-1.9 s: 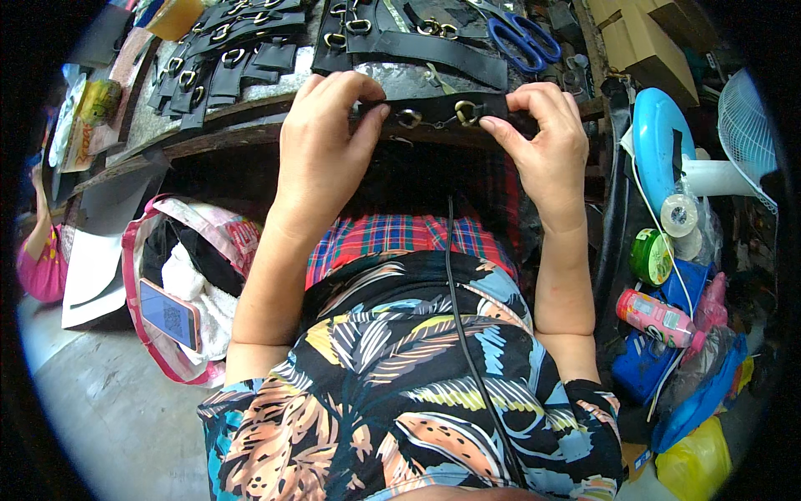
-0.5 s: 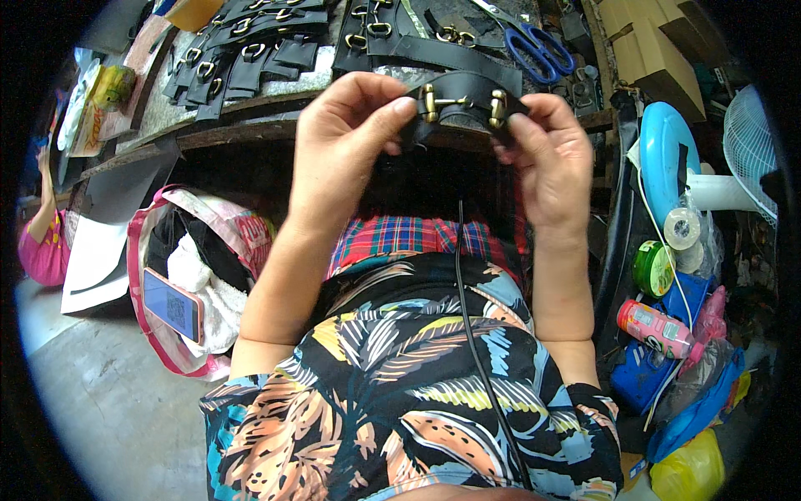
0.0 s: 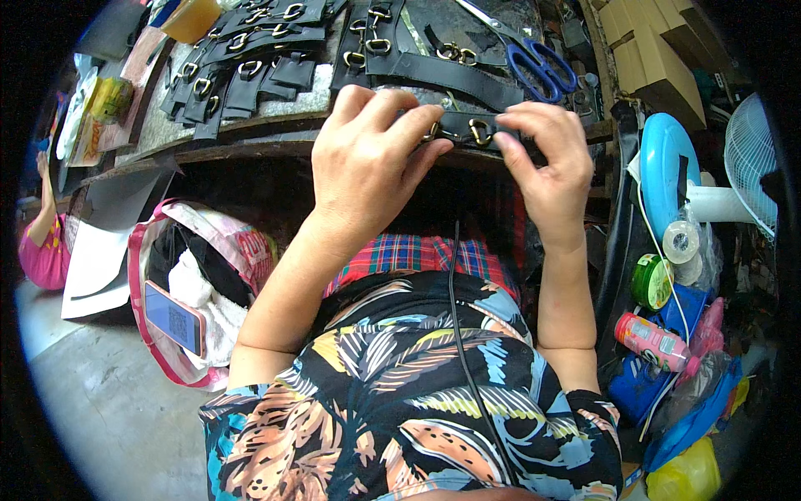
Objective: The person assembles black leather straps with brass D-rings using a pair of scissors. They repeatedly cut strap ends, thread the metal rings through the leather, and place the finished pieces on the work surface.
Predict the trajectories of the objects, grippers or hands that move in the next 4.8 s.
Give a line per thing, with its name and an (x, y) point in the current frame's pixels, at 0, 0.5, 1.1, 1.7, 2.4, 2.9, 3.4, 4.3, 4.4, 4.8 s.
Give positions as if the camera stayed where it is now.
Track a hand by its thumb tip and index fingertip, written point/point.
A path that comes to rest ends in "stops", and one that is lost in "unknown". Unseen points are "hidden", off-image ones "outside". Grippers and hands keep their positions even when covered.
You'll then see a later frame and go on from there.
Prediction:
plain black leather strap: (453, 78) (453, 78) (453, 78) (451, 79) (459, 84) (432, 49) (453, 71) (480, 91) stops
blue-handled scissors: (519, 48) (519, 48) (519, 48) (519, 48) (515, 56) (555, 87) (548, 138) (545, 153) (545, 154) (546, 160)
left hand: (433, 140)/(430, 114) (430, 132)/(421, 118) (430, 141)/(441, 125) (393, 88)/(402, 73) (411, 83)/(399, 67) (424, 14)/outside (470, 46)/outside (487, 70)/(469, 6) stops
right hand: (500, 136)/(506, 120) (485, 139)/(493, 125) (475, 137)/(486, 122) (503, 111)/(516, 91) (548, 88)/(554, 67) (571, 147)/(559, 127) (588, 209)/(542, 186) (564, 222)/(544, 196) (561, 217)/(544, 197) (552, 232)/(544, 205)

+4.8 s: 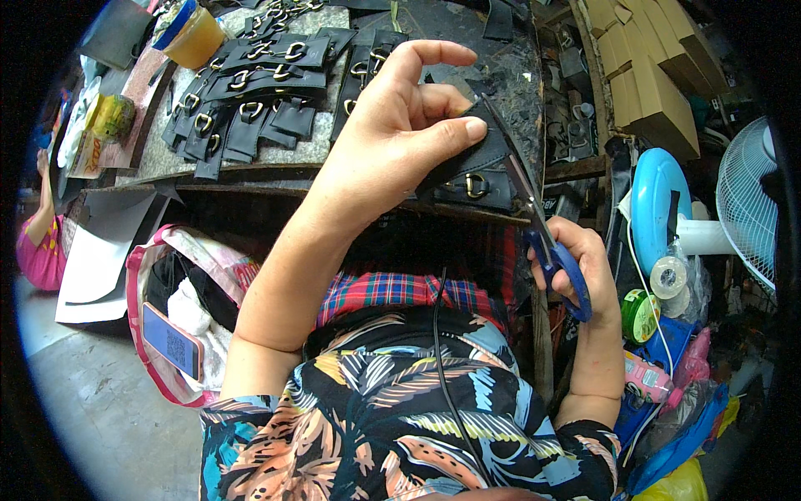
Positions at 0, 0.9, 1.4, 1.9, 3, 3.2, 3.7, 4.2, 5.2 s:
plain black leather strap: (471, 155) (452, 122) (443, 119) (461, 113) (446, 134) (470, 171) (494, 197) (494, 184) (357, 132)
blue-handled scissors: (536, 215) (601, 110) (502, 235) (503, 246) (518, 254) (598, 175) (607, 163) (612, 166) (469, 277)
left hand: (482, 132)/(468, 58) (421, 116)/(424, 88) (418, 126)/(414, 99) (429, 140)/(427, 114) (413, 135)/(414, 118) (433, 171)/(432, 130) (443, 226)/(460, 151) (442, 207)/(452, 144) (394, 143)/(396, 135)
right hand: (537, 287)/(533, 254) (540, 153)/(565, 130) (515, 294)/(506, 257) (506, 305)/(507, 280) (522, 300)/(526, 277) (581, 253)/(548, 194) (536, 179)/(554, 153) (538, 172)/(562, 159) (511, 336)/(460, 304)

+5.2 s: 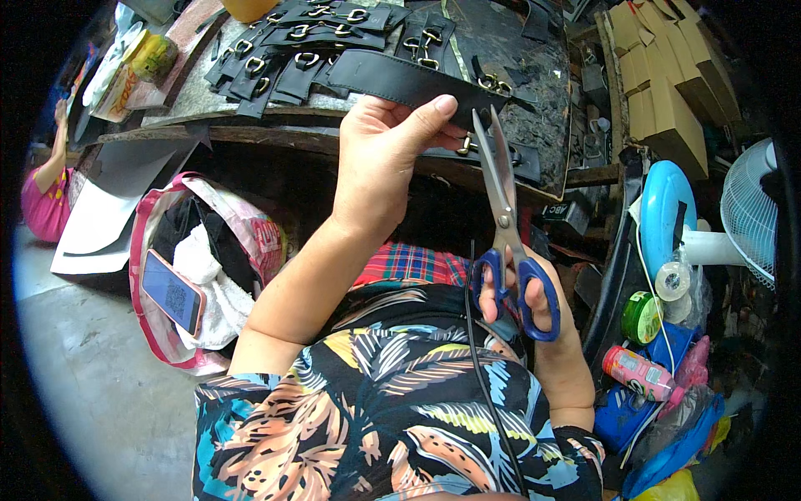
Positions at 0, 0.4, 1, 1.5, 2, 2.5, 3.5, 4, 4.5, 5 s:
plain black leather strap: (416, 86) (417, 92) (420, 101) (427, 115) (428, 117) (437, 127) (515, 206) (512, 197) (468, 163) (476, 155)
blue-handled scissors: (506, 229) (505, 227) (508, 230) (501, 235) (504, 238) (507, 242) (628, 201) (615, 166) (521, 250) (526, 263)
left hand: (448, 101)/(447, 97) (457, 111)/(458, 102) (449, 114)/(457, 111) (455, 121)/(465, 123) (455, 122)/(464, 125) (457, 126)/(475, 137) (490, 225)/(509, 208) (511, 210)/(513, 196) (475, 172)/(477, 161) (467, 166)/(471, 155)
right hand: (544, 289)/(485, 270) (550, 280)/(481, 276) (550, 282)/(490, 280) (499, 290)/(488, 280) (513, 290)/(492, 283) (494, 293)/(491, 282) (596, 254)/(587, 219) (540, 202)/(563, 179) (511, 306)/(516, 280) (539, 315)/(524, 300)

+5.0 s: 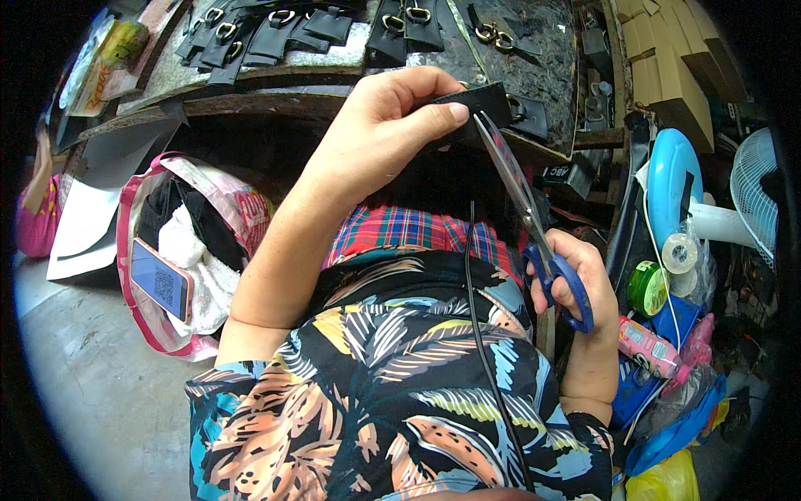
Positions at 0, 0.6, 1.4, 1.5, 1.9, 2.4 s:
plain black leather strap: (476, 108) (476, 108) (461, 115) (472, 107) (481, 141) (524, 80)
left hand: (465, 119)/(469, 107) (467, 116)/(467, 105) (454, 85)/(468, 103) (454, 83)/(469, 96) (482, 118)/(482, 76) (466, 85)/(469, 77)
right hand: (549, 286)/(530, 267) (527, 287)/(527, 260) (511, 273)/(526, 256) (530, 279)/(529, 258) (553, 290)/(519, 263) (558, 284)/(512, 265)

